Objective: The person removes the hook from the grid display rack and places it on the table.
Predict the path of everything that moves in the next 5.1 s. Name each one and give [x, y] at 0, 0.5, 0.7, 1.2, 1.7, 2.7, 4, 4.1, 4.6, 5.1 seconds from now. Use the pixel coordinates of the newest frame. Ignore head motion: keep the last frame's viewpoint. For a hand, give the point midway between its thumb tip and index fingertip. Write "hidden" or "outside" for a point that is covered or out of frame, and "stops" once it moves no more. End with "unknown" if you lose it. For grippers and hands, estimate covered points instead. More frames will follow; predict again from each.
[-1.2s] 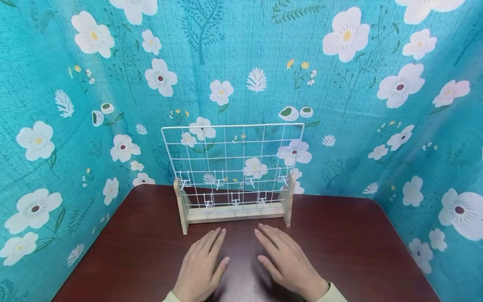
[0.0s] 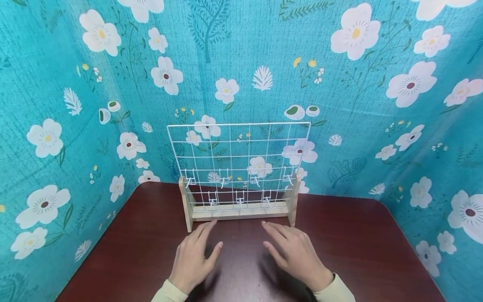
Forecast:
left hand: [223, 231] [218, 227] [217, 226] [213, 223] [198, 213] [186, 198] [188, 182] stops
right hand: [267, 232] [269, 226] [271, 224] [276, 219] [285, 210] [294, 202] [298, 189] [299, 189] [298, 184] [296, 184]

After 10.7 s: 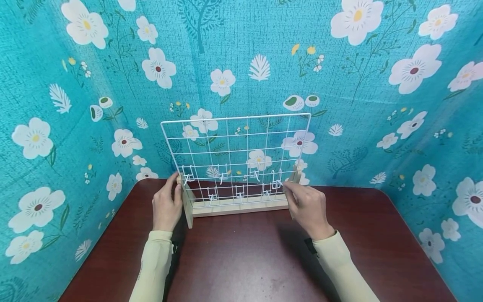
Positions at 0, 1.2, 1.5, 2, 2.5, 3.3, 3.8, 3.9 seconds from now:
white wire hook: [277, 182] [270, 188] [269, 188] [268, 190] [265, 192] [260, 194] [257, 196] [256, 197]
right hand: [288, 186] [280, 192] [279, 192] [277, 195] [275, 196] [270, 201] stops

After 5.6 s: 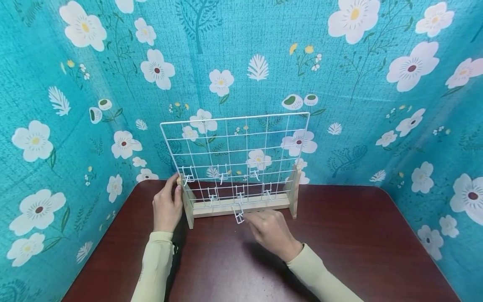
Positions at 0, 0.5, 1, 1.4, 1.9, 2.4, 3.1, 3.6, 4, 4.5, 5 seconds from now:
white wire hook: [239, 216] [230, 223] [225, 228] [223, 228] [217, 229] [213, 229] [208, 229] [207, 227] [205, 228] [203, 225] [202, 225]
right hand: [248, 219] [242, 226] [237, 232] [234, 231] [227, 232] [222, 232] [216, 230] [215, 229] [213, 228] [209, 224] [207, 223]

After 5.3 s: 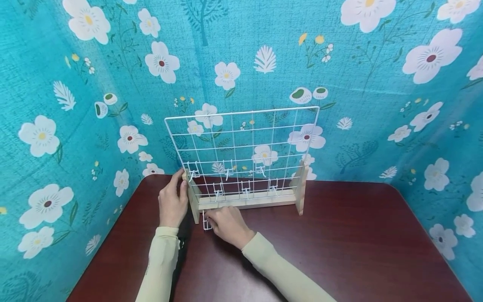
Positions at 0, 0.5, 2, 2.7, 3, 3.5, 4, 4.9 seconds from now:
right hand: [212, 219] [211, 219] [207, 220] [205, 220] [203, 217] [200, 212] [201, 203] [200, 197]

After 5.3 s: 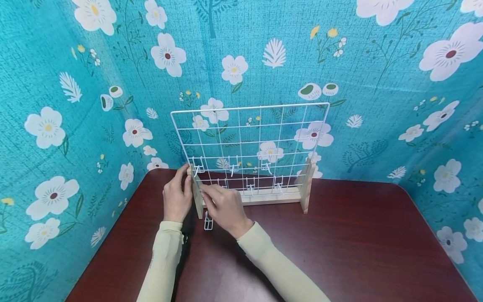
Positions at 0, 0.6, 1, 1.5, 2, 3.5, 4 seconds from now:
right hand: [204, 190] [201, 185] [201, 183] [201, 180] [199, 176] stops

